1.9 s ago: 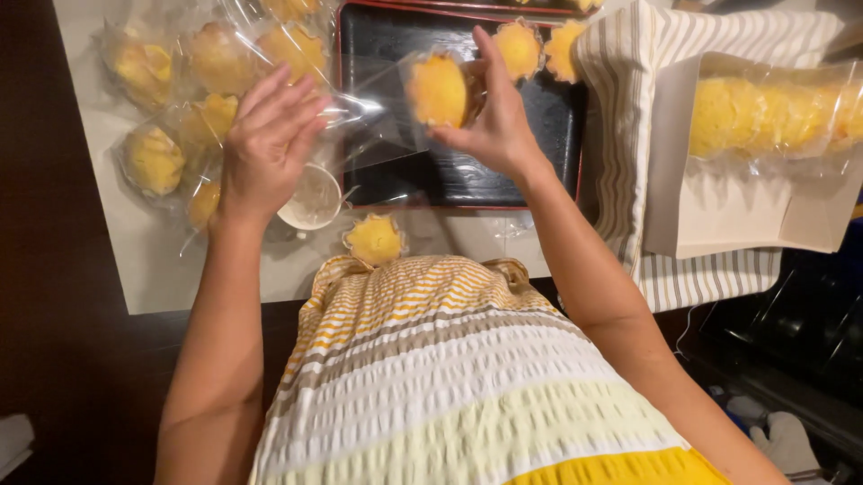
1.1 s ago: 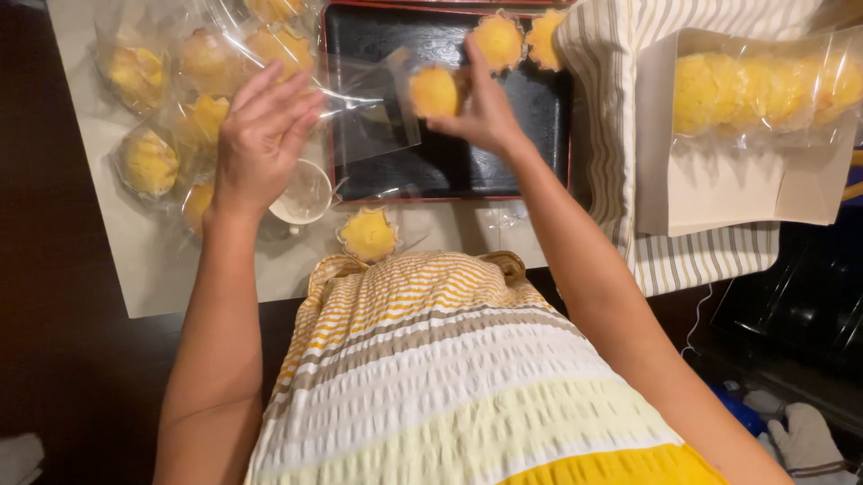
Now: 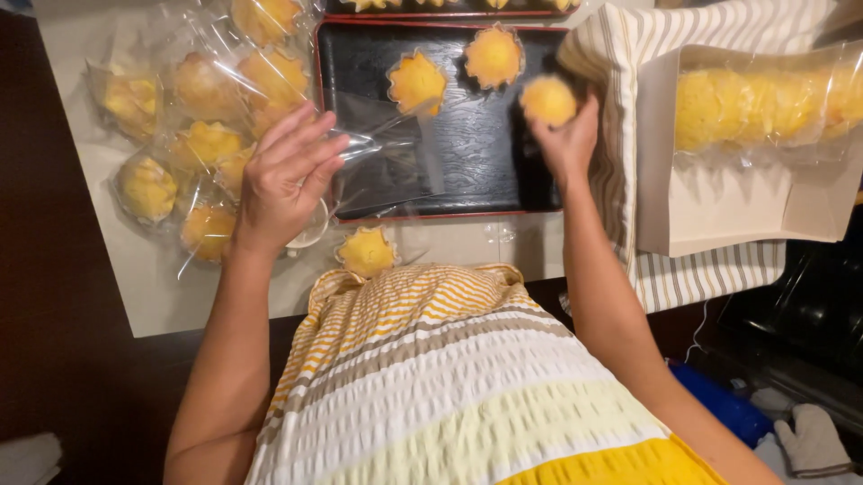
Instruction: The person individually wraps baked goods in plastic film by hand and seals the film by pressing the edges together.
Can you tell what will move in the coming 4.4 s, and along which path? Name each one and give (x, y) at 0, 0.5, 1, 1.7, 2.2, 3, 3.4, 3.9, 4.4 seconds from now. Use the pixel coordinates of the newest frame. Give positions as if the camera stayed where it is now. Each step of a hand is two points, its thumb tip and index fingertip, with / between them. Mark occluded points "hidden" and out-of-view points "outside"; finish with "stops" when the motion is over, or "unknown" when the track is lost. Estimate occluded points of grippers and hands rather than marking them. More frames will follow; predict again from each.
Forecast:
yellow cake in fluted paper cup: (547, 102) (466, 179) (421, 213) (366, 198) (450, 218) (455, 245) (484, 228) (488, 240) (484, 244)
clear plastic bag: (380, 145) (426, 172) (426, 212) (401, 219) (458, 213) (459, 234) (485, 235) (487, 252) (481, 255)
left hand: (339, 161)/(344, 139) (379, 171)/(389, 151) (401, 203)/(406, 177) (324, 196)/(398, 138) (411, 228)/(430, 167) (427, 204)/(428, 205) (449, 237)/(464, 233) (446, 284)/(456, 268) (444, 280)/(455, 279)
right hand: (532, 117)/(585, 94) (468, 208)/(527, 118) (434, 236)/(493, 125) (500, 243)/(501, 148) (527, 180)/(514, 173) (500, 224)/(500, 221) (529, 245)/(518, 241) (512, 280)/(500, 265) (464, 304)/(454, 292)

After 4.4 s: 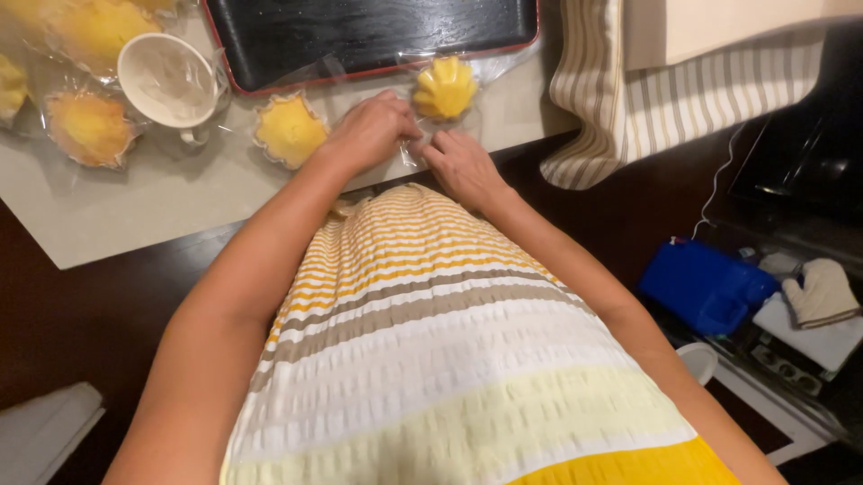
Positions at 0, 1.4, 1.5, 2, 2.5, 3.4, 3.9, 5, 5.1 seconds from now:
thin clear plastic strip: hidden (423, 147) (443, 150) (556, 136) (454, 121) (285, 134) (279, 130) (402, 55) (412, 50)
left hand: (403, 139)/(417, 137) (404, 136)/(406, 135) (404, 134)/(406, 135) (425, 134)/(433, 120) (437, 130)/(447, 112) (273, 140)/(273, 122) (238, 133)/(241, 121) (142, 43)/(152, 40) (122, 46)/(134, 39)
right hand: (430, 165)/(416, 150) (433, 159)/(436, 153) (476, 159)/(478, 157) (610, 126)/(603, 128) (478, 116)/(474, 120) (299, 136)/(295, 131) (305, 126)/(302, 123) (395, 104)/(395, 95) (407, 98)/(405, 85)

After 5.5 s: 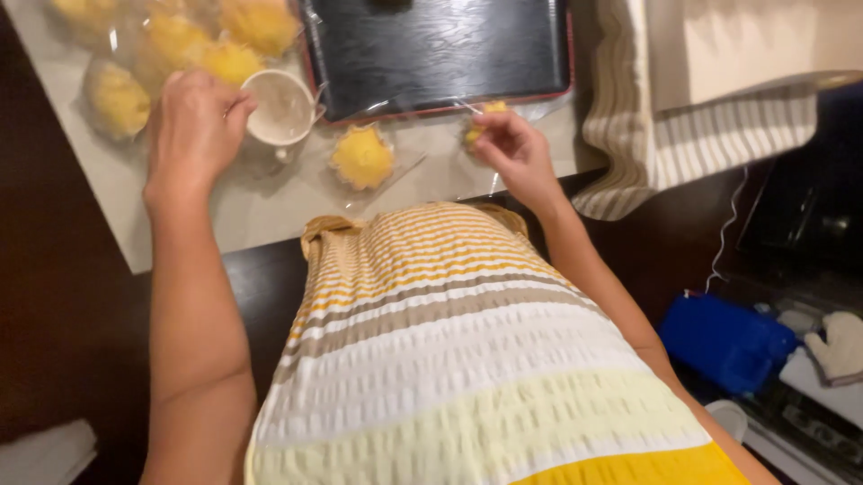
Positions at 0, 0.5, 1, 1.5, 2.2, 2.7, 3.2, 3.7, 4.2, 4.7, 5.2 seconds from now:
yellow cake in fluted paper cup: (488, 124) (488, 124) (488, 124) (488, 124) (488, 124) (488, 124) (488, 124) (505, 125) (506, 123) (509, 129) (499, 132)
clear plastic bag: (485, 135) (485, 135) (485, 135) (485, 135) (485, 135) (485, 135) (485, 135) (505, 135) (506, 132) (512, 138) (501, 138)
thin clear plastic strip: (467, 108) (299, 108) (322, 129) (317, 145) hidden hidden hidden hidden hidden hidden hidden
left hand: (245, 105)/(243, 102) (292, 116)/(292, 100) (304, 146)/(308, 132) (304, 143)/(307, 153) (261, 105)/(259, 101) (243, 96)/(265, 67) (457, 182)/(467, 176) (460, 178)/(466, 172) (469, 169)/(470, 161) (476, 165)/(481, 132) (467, 129)/(462, 122)
right hand: (474, 147)/(477, 116) (301, 128)/(277, 80) (324, 128)/(331, 141) (338, 153)/(324, 136) (458, 139)/(455, 127) (561, 159)/(555, 152) (529, 189)/(514, 170) (527, 182)/(517, 170) (521, 180)/(520, 162) (546, 158)/(549, 140) (536, 125)/(534, 134)

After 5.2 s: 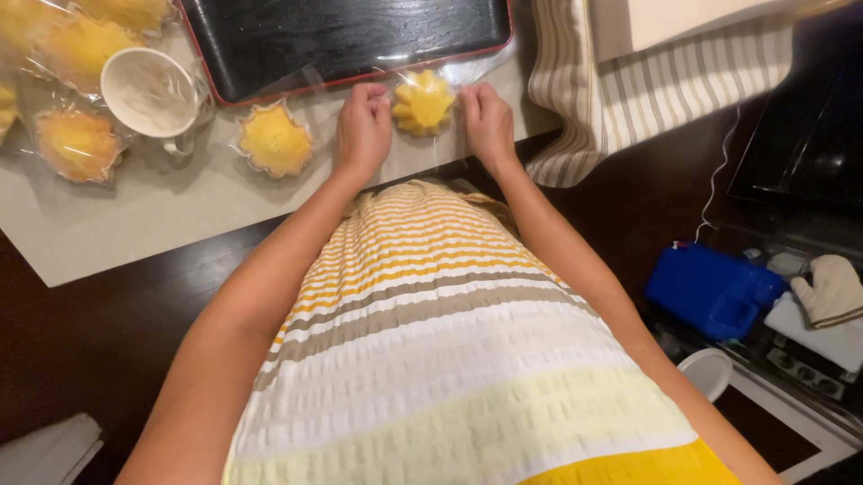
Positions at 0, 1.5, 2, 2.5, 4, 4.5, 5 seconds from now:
yellow cake in fluted paper cup: (422, 102) (422, 136) (418, 110) (425, 126) (425, 127) (425, 130) (425, 137)
clear plastic bag: (425, 109) (424, 124) (421, 118) (426, 138) (425, 137) (425, 142) (426, 148)
left hand: (386, 102)/(381, 94) (379, 105)/(377, 99) (377, 129)/(385, 128) (387, 181)/(389, 172) (378, 134)/(380, 131) (380, 183)/(393, 177) (380, 183)/(386, 180)
right hand: (464, 91)/(465, 100) (478, 105)/(474, 106) (478, 125)/(473, 123) (465, 168)/(463, 160) (473, 140)/(473, 135) (466, 183)/(459, 173) (467, 182)/(464, 177)

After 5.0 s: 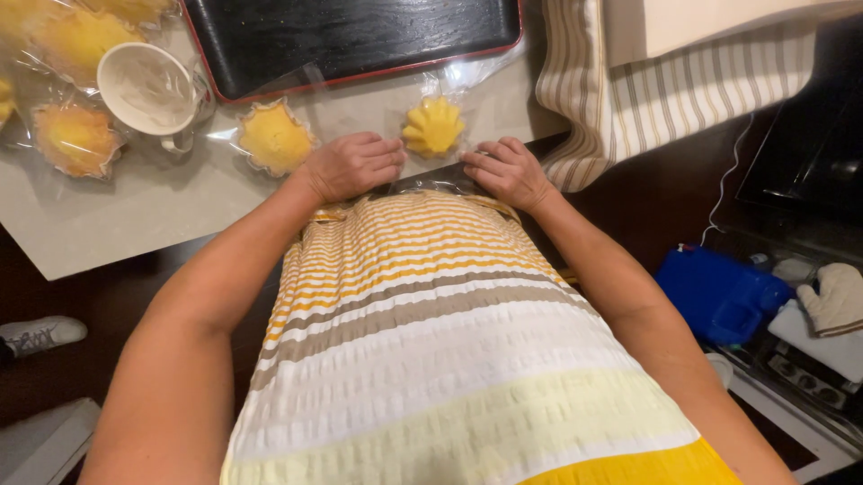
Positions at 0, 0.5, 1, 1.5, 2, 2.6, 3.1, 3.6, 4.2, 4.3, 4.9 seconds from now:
yellow cake in fluted paper cup: (433, 127) (427, 118) (429, 117) (432, 117) (432, 117) (434, 117) (439, 117) (441, 121) (440, 120) (440, 117) (468, 107)
clear plastic bag: (433, 137) (429, 125) (431, 123) (433, 121) (433, 121) (437, 121) (442, 122) (442, 126) (441, 124) (440, 120) (470, 102)
left hand: (387, 172)/(393, 169) (394, 147)/(389, 149) (396, 151)/(390, 153) (396, 143)/(385, 146) (397, 140)/(385, 146) (398, 139)/(384, 145) (403, 140)/(388, 145) (401, 141)/(392, 147) (398, 132)/(392, 145) (398, 129)/(397, 143) (425, 117)/(422, 112)
right hand: (474, 173)/(470, 167) (473, 148)/(473, 149) (474, 141)/(481, 145) (473, 137)/(481, 142) (496, 119)/(490, 120) (473, 112)/(477, 119) (481, 112)/(484, 121) (485, 116)/(488, 122) (477, 162)/(491, 140) (472, 156)/(488, 131) (514, 93)/(502, 82)

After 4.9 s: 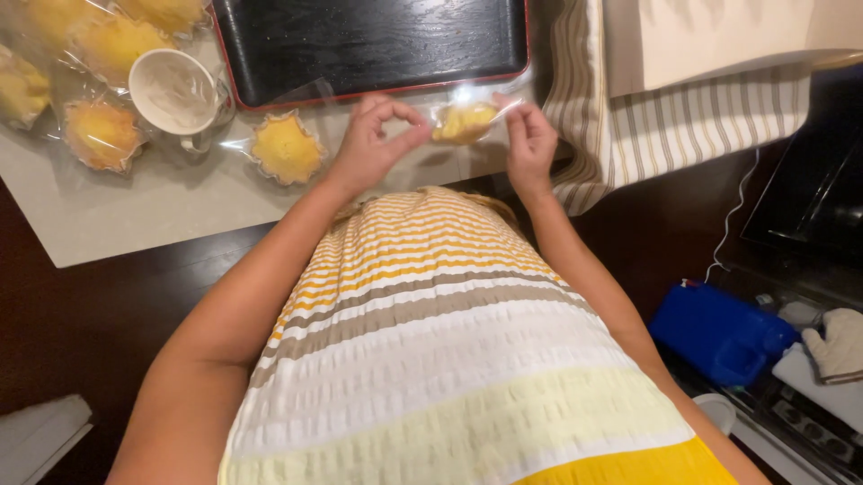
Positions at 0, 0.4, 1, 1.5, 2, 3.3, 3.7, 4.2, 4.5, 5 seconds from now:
yellow cake in fluted paper cup: (464, 123) (463, 101) (463, 129) (464, 92) (478, 4) outside stops
clear plastic bag: (465, 119) (465, 95) (464, 123) (464, 92) (477, 3) (267, 3) stops
yellow cake in clear plastic bag: (286, 148) (286, 148) (286, 148) (286, 148) (297, 149) (360, 105) (400, 61) (406, 87) stops
left hand: (422, 129)/(420, 125) (416, 70)/(416, 78) (431, 92)/(413, 88) (314, 155)/(310, 140) (283, 97)/(286, 89) (286, 57)/(296, 57) (333, 48)/(333, 43) (345, 126)/(348, 124) (359, 130)/(364, 126) (352, 129)/(366, 125)
right hand: (508, 113)/(498, 103) (523, 71)/(509, 84) (512, 113)/(500, 124) (519, 70)/(508, 87) (534, 6)/(517, 13) (386, 99)/(393, 92) (423, 73)/(442, 75) (432, 145)/(428, 137) (377, 161)/(371, 148) (361, 156)/(354, 141)

